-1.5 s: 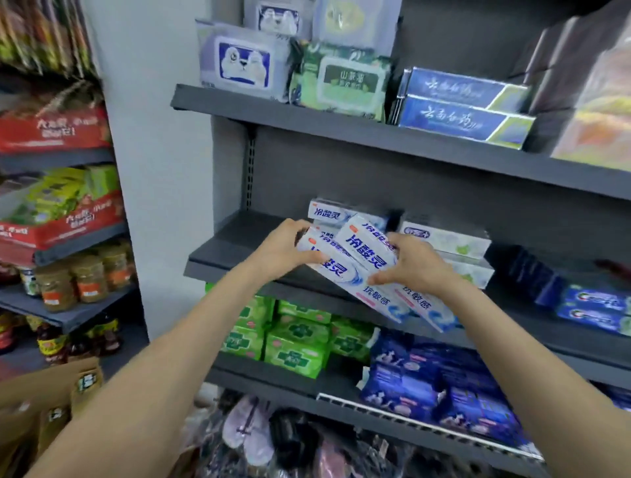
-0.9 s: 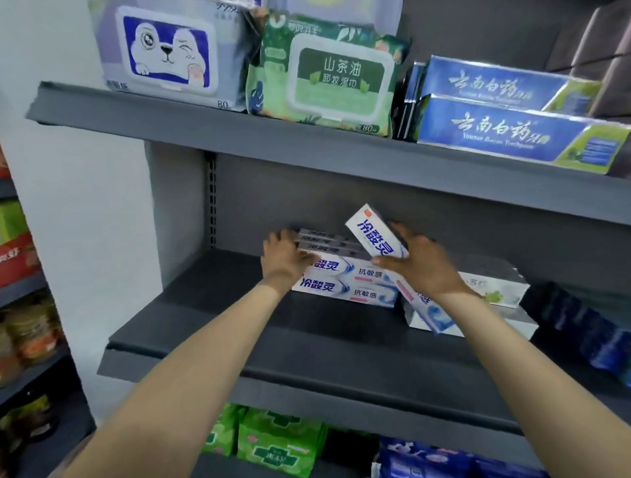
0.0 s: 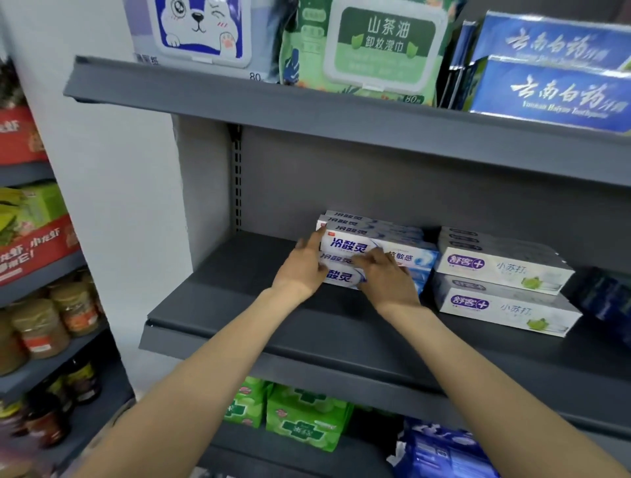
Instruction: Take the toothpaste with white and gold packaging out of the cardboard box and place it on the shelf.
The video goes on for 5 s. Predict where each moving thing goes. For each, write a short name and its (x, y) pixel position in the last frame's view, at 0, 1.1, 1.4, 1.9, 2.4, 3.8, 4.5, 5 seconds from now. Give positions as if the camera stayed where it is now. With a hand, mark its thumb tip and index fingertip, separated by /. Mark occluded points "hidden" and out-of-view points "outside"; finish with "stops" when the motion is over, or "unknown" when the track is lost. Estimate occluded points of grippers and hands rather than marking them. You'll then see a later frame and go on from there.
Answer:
white and blue toothpaste box: (380, 250) (341, 291) stops
white and blue toothpaste box: hidden hidden hidden hidden hidden outside (392, 261) (381, 226)
white and blue toothpaste box: hidden hidden hidden hidden hidden outside (483, 311) (480, 300)
left hand: (321, 263)/(323, 225) outside outside outside outside (391, 451)/(379, 429) (378, 261)/(367, 262) (378, 230)/(377, 231)
right hand: (358, 281)/(352, 254) outside outside outside unknown

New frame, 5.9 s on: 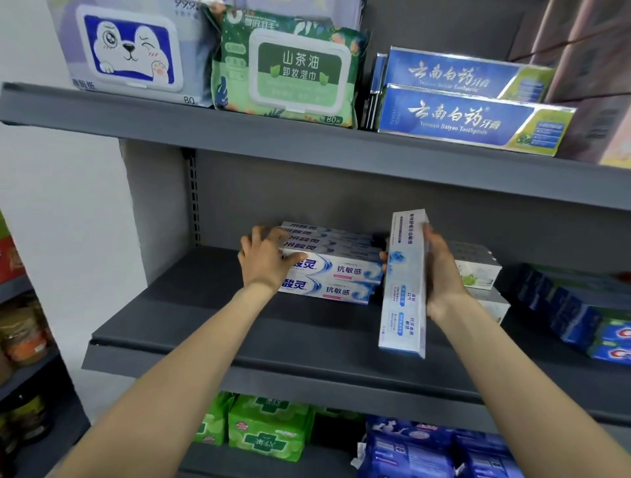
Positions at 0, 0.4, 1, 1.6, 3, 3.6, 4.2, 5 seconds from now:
white and blue toothpaste box: (405, 282) (402, 268) (414, 262) (316, 295) hidden hidden (322, 301) (322, 301)
white and blue toothpaste box: hidden hidden hidden hidden hidden hidden outside (326, 297)
left hand: (303, 253)/(286, 234) (396, 297)/(380, 262) (374, 257)/(378, 253) (285, 256)/(291, 251) unknown
right hand: (421, 228)/(393, 237) (412, 228)/(410, 242) (419, 245)/(416, 237) (309, 289)/(293, 270) unknown

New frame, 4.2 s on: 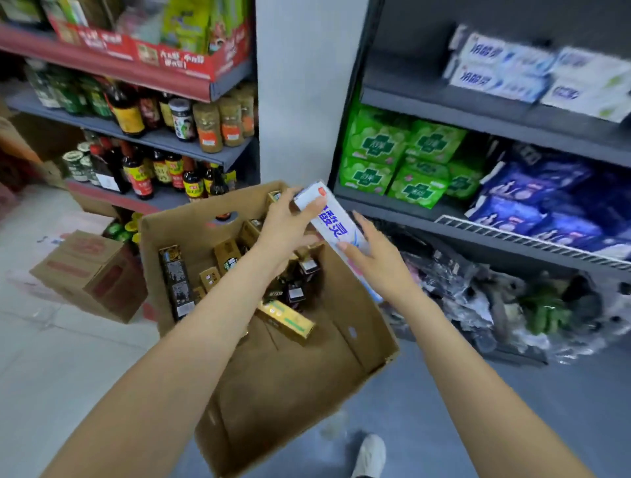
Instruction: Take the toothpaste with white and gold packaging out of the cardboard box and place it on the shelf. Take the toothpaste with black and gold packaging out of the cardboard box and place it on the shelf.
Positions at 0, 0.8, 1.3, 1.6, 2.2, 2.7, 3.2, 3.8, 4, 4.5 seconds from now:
white and blue toothpaste box: (338, 239) (545, 63) (504, 63) (516, 59) (518, 65) stops
gold toothpaste box: (229, 258) (229, 258) (229, 258) (229, 258) (229, 258) (229, 259) (230, 260) (248, 218) (284, 184) (443, 98)
gold toothpaste box: (268, 243) (268, 243) (268, 243) (268, 243) (268, 243) (268, 243) (269, 238) (277, 212) (316, 184) (481, 102)
left hand: (323, 200)/(317, 193) (517, 67)/(505, 53) (480, 55)/(483, 38) (490, 49)/(500, 23) (456, 146)/(438, 152) (262, 241)/(260, 241) (250, 272)/(237, 264) (251, 234)/(255, 228) (306, 199)/(296, 190) (476, 87)/(459, 100)
right hand: (339, 241)/(350, 213) (563, 80)/(565, 57) (522, 61)/(517, 44) (527, 64)/(525, 38) (459, 151)/(447, 149) (291, 248)/(289, 240) (269, 256)/(275, 240) (285, 224)/(282, 221) (327, 193)/(322, 188) (500, 101)/(490, 94)

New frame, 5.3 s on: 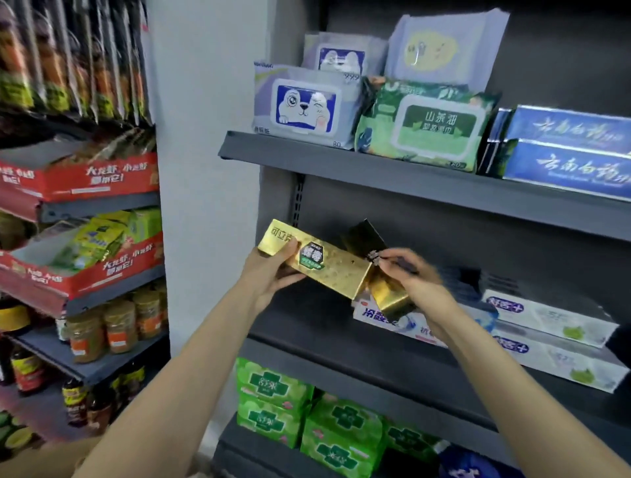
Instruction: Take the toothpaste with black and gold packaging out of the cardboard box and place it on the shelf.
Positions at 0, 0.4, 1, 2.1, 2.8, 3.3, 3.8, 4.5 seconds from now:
gold toothpaste box: (314, 258) (320, 247) (320, 255) (321, 245) (321, 245) (321, 245) (321, 245) hidden
gold toothpaste box: (380, 271) (383, 258) (383, 249) (319, 254) (318, 267) (313, 265) stops
left hand: (297, 244)/(294, 243) (313, 238)/(287, 234) (307, 247)/(287, 240) (301, 242)/(302, 224) (302, 258)/(298, 243) (289, 251)/(295, 238) (281, 320)/(281, 317) outside
right hand: (380, 262)/(377, 256) (395, 254)/(396, 243) (390, 244)/(389, 244) (336, 254)/(337, 236) (344, 265)/(342, 258) (331, 262)/(330, 255) (309, 347)/(301, 338) outside

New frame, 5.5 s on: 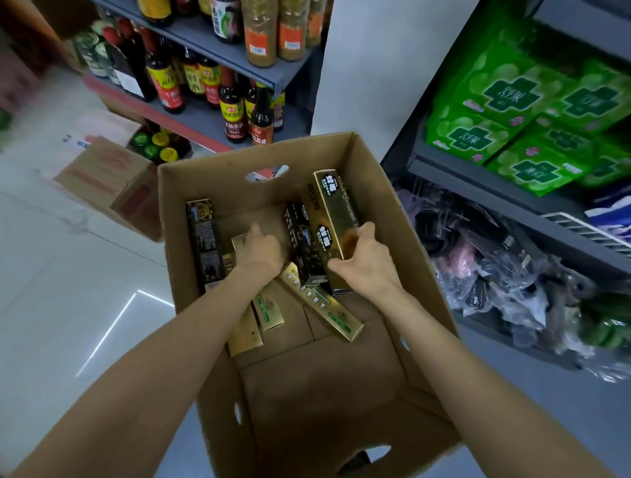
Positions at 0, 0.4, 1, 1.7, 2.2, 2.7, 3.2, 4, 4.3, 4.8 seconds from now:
gold toothpaste box: (262, 296) (264, 286) (493, 139) outside outside outside outside outside stops
gold toothpaste box: (331, 229) (324, 236) (544, 134) outside outside outside outside outside outside outside
left hand: (276, 251)/(264, 241) (269, 258)/(240, 218) (488, 80)/(446, 53) outside outside outside outside outside outside outside
right hand: (329, 262)/(351, 238) (317, 262)/(336, 244) (535, 178)/(547, 140) outside outside outside outside outside outside outside

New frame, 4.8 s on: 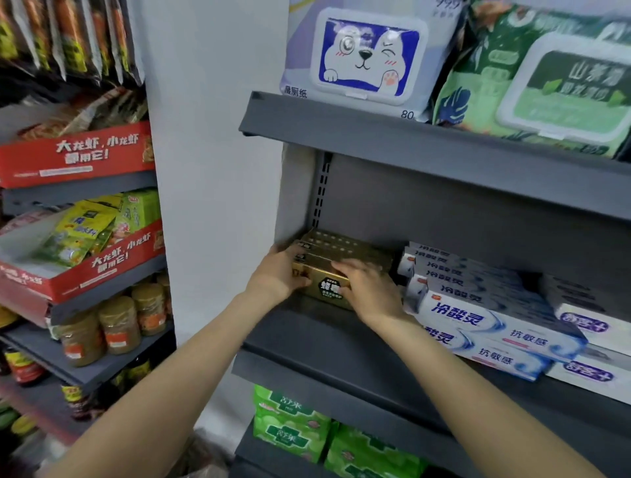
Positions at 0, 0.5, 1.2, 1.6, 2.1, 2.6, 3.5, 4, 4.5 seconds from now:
black and gold toothpaste box: hidden hidden hidden outside outside outside (382, 299) (358, 229) (350, 226)
black and gold toothpaste box: outside outside outside outside outside outside (492, 325) (434, 263) (425, 238)
left hand: (309, 280)/(304, 250) (332, 313)/(339, 295) outside outside outside outside (361, 305)/(351, 261) (368, 235)/(357, 234) (341, 214)/(305, 200)
right hand: (339, 286)/(331, 255) (389, 348)/(357, 320) outside outside outside outside (512, 338)/(506, 342) (439, 263)/(425, 263) (434, 241)/(423, 240)

